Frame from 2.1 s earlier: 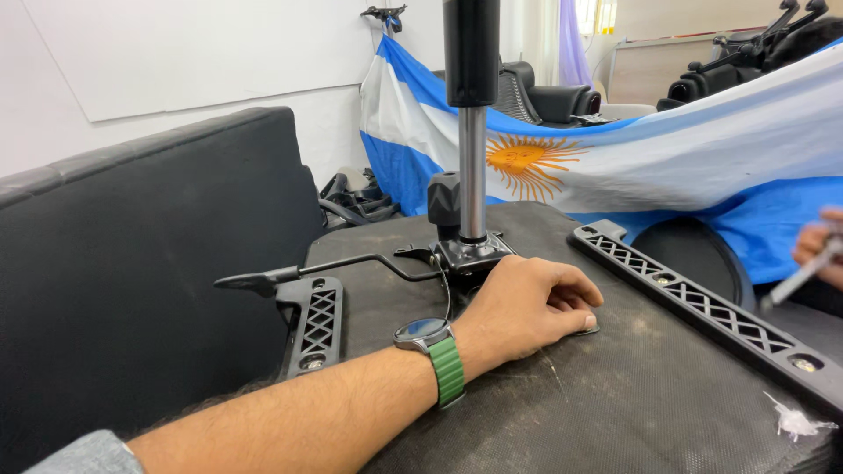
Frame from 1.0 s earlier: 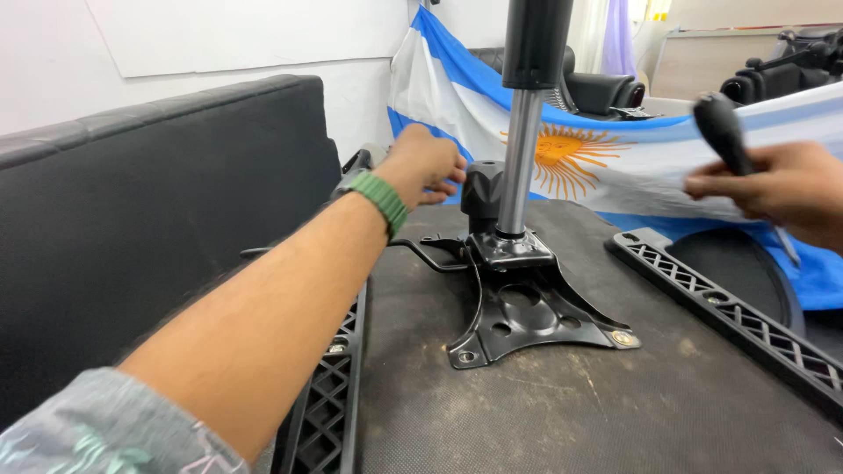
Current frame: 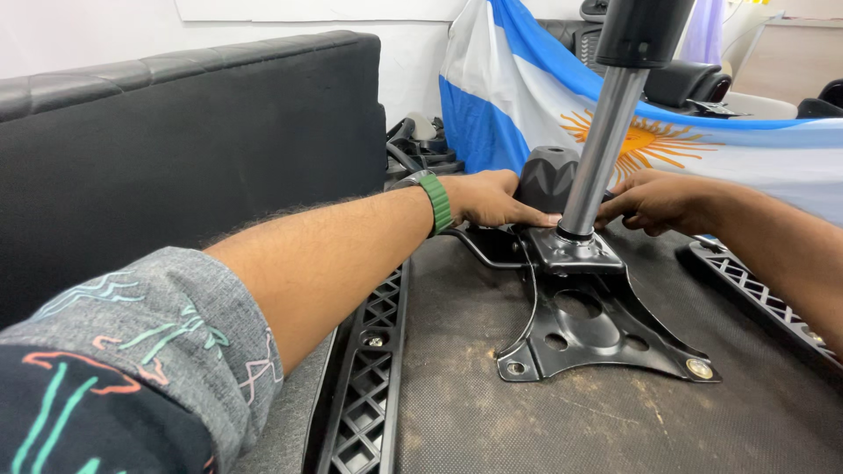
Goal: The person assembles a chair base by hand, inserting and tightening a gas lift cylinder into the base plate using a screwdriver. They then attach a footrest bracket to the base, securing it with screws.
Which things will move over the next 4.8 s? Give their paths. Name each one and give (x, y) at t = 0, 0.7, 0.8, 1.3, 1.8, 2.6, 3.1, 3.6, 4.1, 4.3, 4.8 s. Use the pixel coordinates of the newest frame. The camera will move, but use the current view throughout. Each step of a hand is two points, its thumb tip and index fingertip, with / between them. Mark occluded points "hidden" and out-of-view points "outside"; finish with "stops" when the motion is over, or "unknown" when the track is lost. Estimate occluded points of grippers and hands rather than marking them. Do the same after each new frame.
black-handled screwdriver: (630, 211) (639, 215) (640, 214) (638, 216) (651, 207) hidden hidden hidden hidden hidden hidden
left hand: (557, 224)/(512, 204) (522, 176)/(534, 198) (526, 160)/(535, 181) (552, 183)/(558, 188) (554, 189)/(554, 201) (558, 199)/(555, 211) (558, 171)/(561, 189) (561, 173)/(563, 181) (559, 189)/(563, 187) (562, 184)/(566, 182) (566, 169)/(575, 175)
right hand: (595, 218)/(597, 229) (598, 218)/(597, 223) (598, 217)/(596, 223) (599, 212)/(603, 221) (606, 178)/(603, 188) (615, 112)/(628, 90) (607, 122)/(624, 95) (606, 131)/(617, 95) (602, 143)/(599, 125) (602, 144)/(598, 127) (600, 150)/(602, 119)

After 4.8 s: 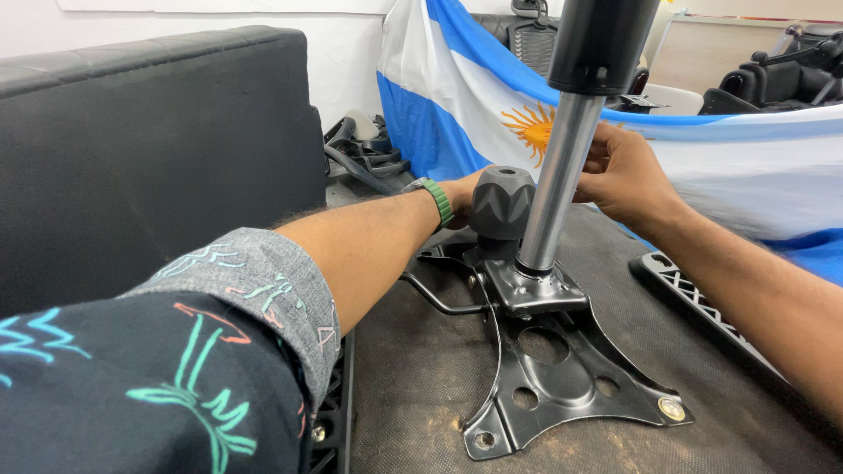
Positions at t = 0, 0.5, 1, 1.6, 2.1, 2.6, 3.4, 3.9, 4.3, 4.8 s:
black-handled screwdriver: hidden (557, 108) (556, 106) (555, 106) (555, 108) (555, 107) (567, 140) (573, 159) (580, 157) (585, 164)
left hand: (520, 191)/(529, 197) (526, 196)/(535, 200) (516, 188)/(521, 201) (525, 204)/(532, 204) (520, 198)/(528, 204) (517, 190)/(522, 203) (514, 186)/(523, 187) (481, 113)/(474, 129) (466, 113)/(472, 127) (492, 226)/(511, 217)
right hand: (556, 177)/(555, 142) (555, 182)/(555, 141) (553, 183)/(552, 155) (555, 185)/(555, 152) (554, 187)/(550, 156) (555, 191)/(558, 148) (550, 192)/(545, 169) (561, 194)/(561, 185) (567, 194)/(568, 183) (567, 193)/(569, 185)

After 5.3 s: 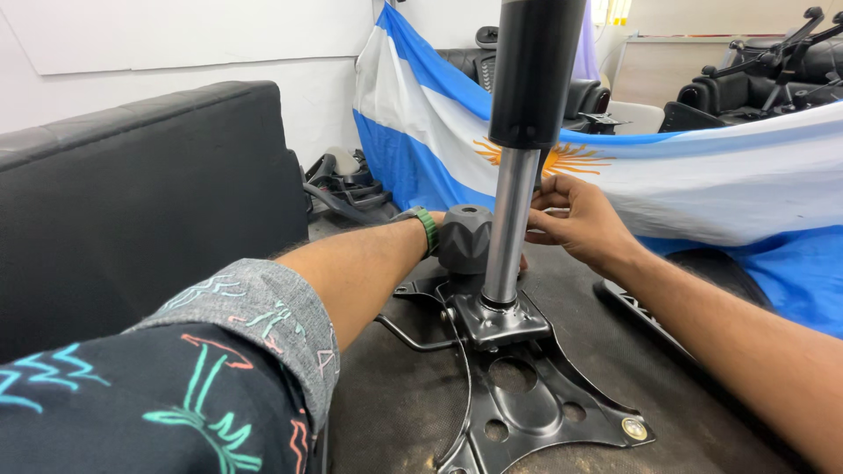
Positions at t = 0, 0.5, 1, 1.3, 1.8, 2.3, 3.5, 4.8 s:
left hand: (510, 261)/(521, 261) (508, 254)/(522, 258) (492, 223)/(497, 232) (485, 225)/(488, 235) (482, 228)/(482, 238) (482, 223)/(483, 234) (491, 232)/(497, 238) (493, 231)/(497, 239)
right hand: (523, 210)/(526, 201) (518, 211)/(523, 201) (516, 211)/(520, 201) (515, 212)/(516, 200) (511, 215)/(507, 196) (511, 218)/(517, 204) stops

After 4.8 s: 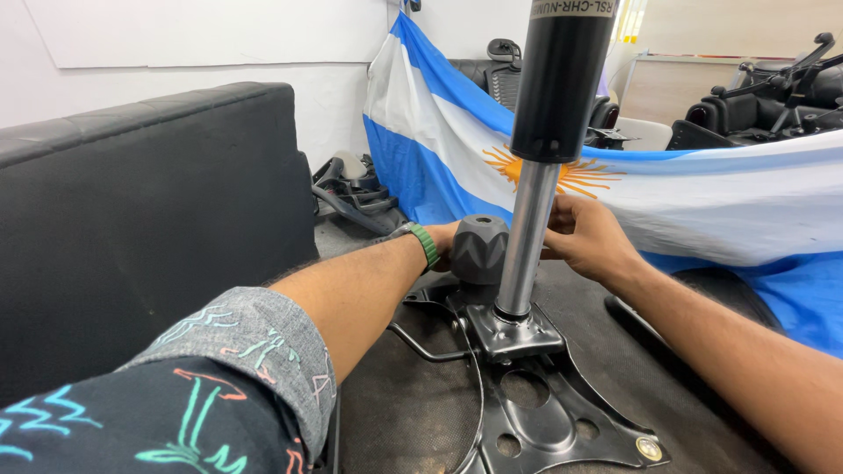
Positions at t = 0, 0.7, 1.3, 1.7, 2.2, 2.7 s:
left hand: (504, 241)/(507, 250) (506, 246)/(510, 251) (506, 245)/(511, 251) (506, 245)/(511, 251) (509, 241)/(511, 250) (492, 231)/(489, 243)
right hand: (529, 225)/(528, 219) (530, 233)/(529, 218) stops

